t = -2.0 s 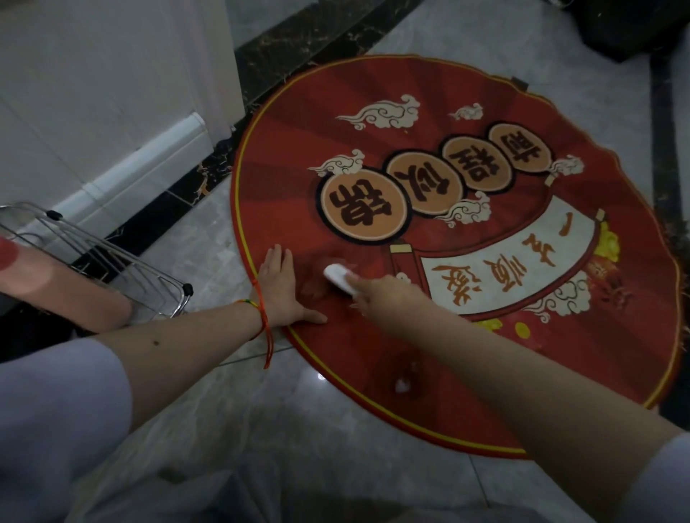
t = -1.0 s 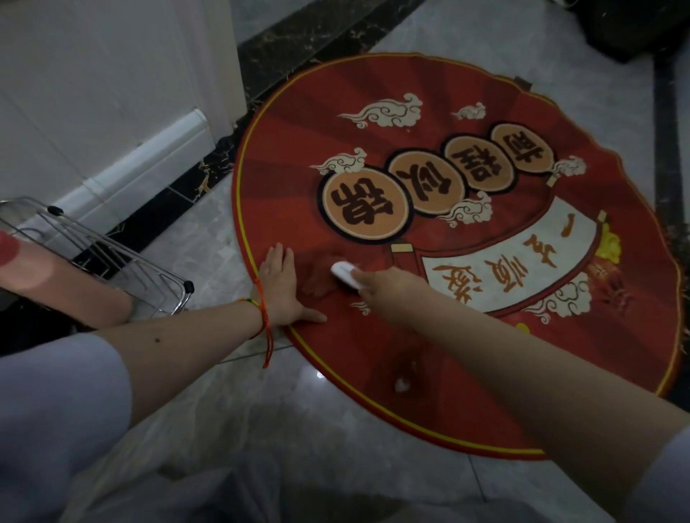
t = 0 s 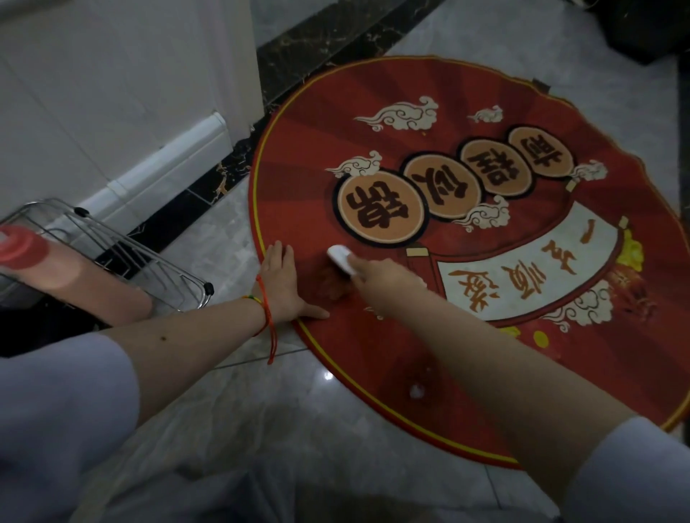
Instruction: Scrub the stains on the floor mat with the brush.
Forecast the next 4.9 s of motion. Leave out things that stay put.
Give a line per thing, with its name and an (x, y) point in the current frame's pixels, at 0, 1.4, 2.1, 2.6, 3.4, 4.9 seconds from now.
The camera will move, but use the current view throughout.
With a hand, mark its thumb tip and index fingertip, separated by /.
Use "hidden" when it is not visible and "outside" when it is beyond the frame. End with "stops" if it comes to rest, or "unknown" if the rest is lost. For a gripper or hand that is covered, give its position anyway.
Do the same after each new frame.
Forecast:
white scrub brush: (344, 260) (362, 259) (349, 256) (330, 263) (375, 254) (318, 285)
right hand: (357, 269)/(351, 252) (370, 269)/(366, 254) (356, 270)/(352, 252) (344, 274)/(337, 253) (382, 268)/(378, 248) (329, 300)/(321, 277)

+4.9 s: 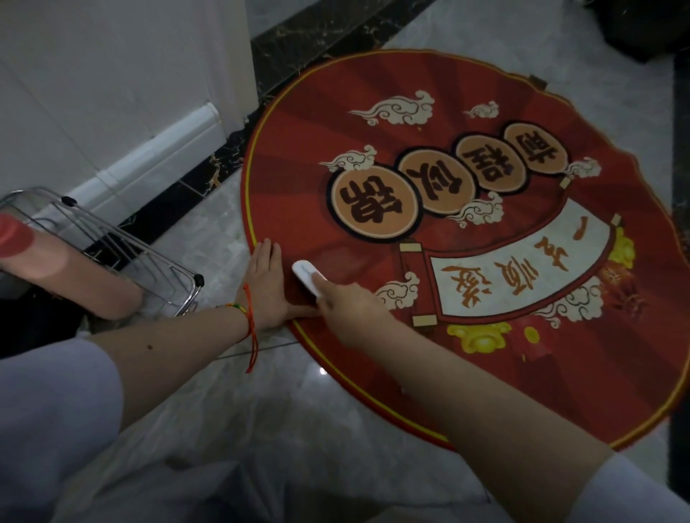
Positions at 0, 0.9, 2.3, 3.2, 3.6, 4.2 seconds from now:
white scrub brush: (310, 278) (317, 257) (307, 292) (346, 281) (331, 275) (324, 262)
left hand: (324, 311)/(273, 241) (313, 312)/(266, 243) (311, 323)/(265, 250) stops
right hand: (321, 293)/(313, 270) (323, 269)/(321, 247) (317, 308)/(310, 284) (356, 292)/(350, 271) (339, 289)/(336, 268) (334, 271)/(331, 253)

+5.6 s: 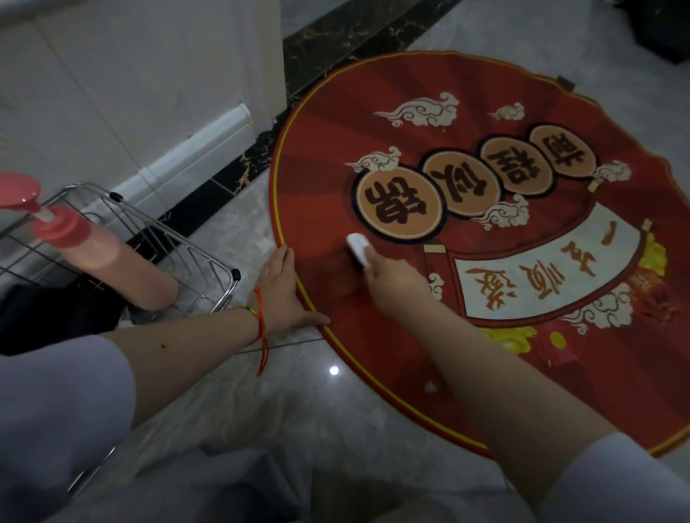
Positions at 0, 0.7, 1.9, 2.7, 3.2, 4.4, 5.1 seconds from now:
white scrub brush: (361, 250) (360, 260) (359, 258) (356, 271) (327, 269) (359, 267) (366, 266)
left hand: (333, 317)/(289, 243) (342, 315)/(291, 244) (335, 317)/(286, 245) (341, 316)/(289, 246) (341, 320)/(288, 248) (333, 318)/(283, 246) (348, 323)/(297, 249)
right hand: (370, 262)/(367, 242) (371, 273)/(366, 251) (365, 270)/(364, 249) (360, 288)/(360, 263) (338, 284)/(332, 260) (367, 281)/(364, 257) (376, 282)/(371, 256)

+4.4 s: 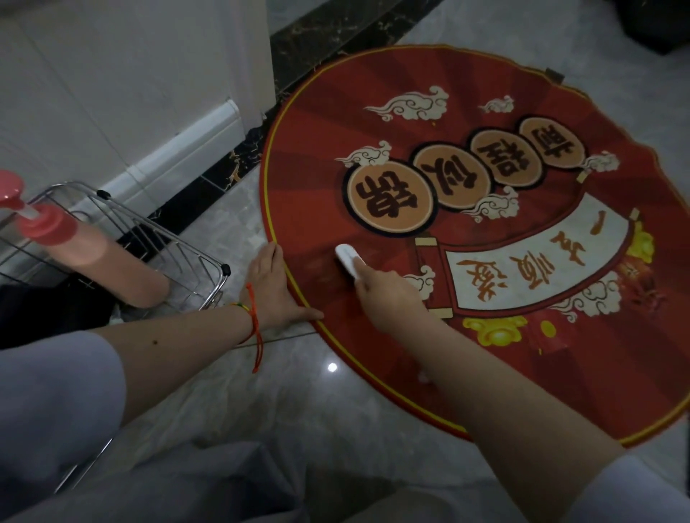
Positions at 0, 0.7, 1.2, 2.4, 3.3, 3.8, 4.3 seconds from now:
white scrub brush: (350, 261) (357, 259) (428, 288) (444, 387) (467, 357) (466, 392) (476, 353)
left hand: (326, 312)/(275, 242) (341, 316)/(289, 244) (402, 353)/(377, 257) (460, 417)/(389, 335) (456, 415)/(389, 335) (461, 416)/(389, 335) (465, 413)/(392, 334)
right hand: (358, 274)/(355, 251) (367, 274)/(362, 250) (443, 306)/(434, 273) (466, 407)/(444, 367) (487, 379)/(471, 340) (485, 414)/(463, 373) (496, 373)/(481, 337)

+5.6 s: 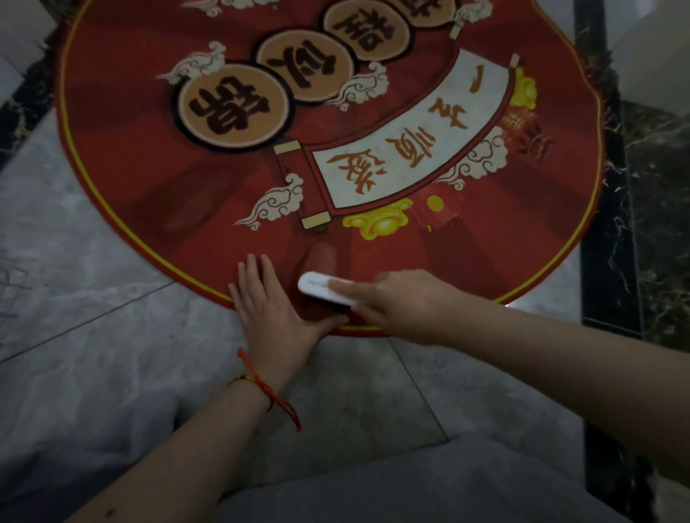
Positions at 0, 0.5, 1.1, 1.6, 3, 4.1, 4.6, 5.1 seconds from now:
white scrub brush: (326, 289) (313, 245) (302, 268) (326, 242) (363, 238) (312, 254) (300, 282) (311, 237)
left hand: (350, 314)/(261, 256) (344, 313)/(256, 257) (337, 314)/(253, 260) (339, 311)/(253, 261) (345, 310)/(256, 255) (335, 317)/(253, 261) stops
right hand: (347, 300)/(319, 271) (332, 251)/(312, 223) (322, 278)/(299, 249) (347, 254)/(327, 225) (380, 250)/(363, 222) (333, 262)/(315, 232) (320, 295)/(297, 262) (327, 247)/(311, 217)

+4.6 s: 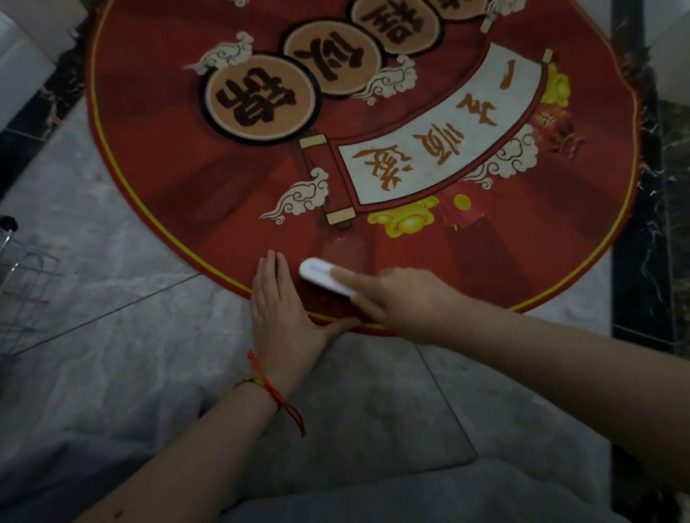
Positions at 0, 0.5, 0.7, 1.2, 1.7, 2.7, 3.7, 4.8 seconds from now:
white scrub brush: (327, 278) (337, 233) (324, 285) (368, 232) (373, 292) (337, 279) (355, 259) (369, 252)
right hand: (347, 292)/(324, 258) (354, 244)/(338, 213) (347, 300)/(321, 266) (388, 245)/(370, 214) (396, 307)/(370, 271) (359, 291)/(337, 257) (377, 273)/(357, 241) (387, 263)/(370, 233)

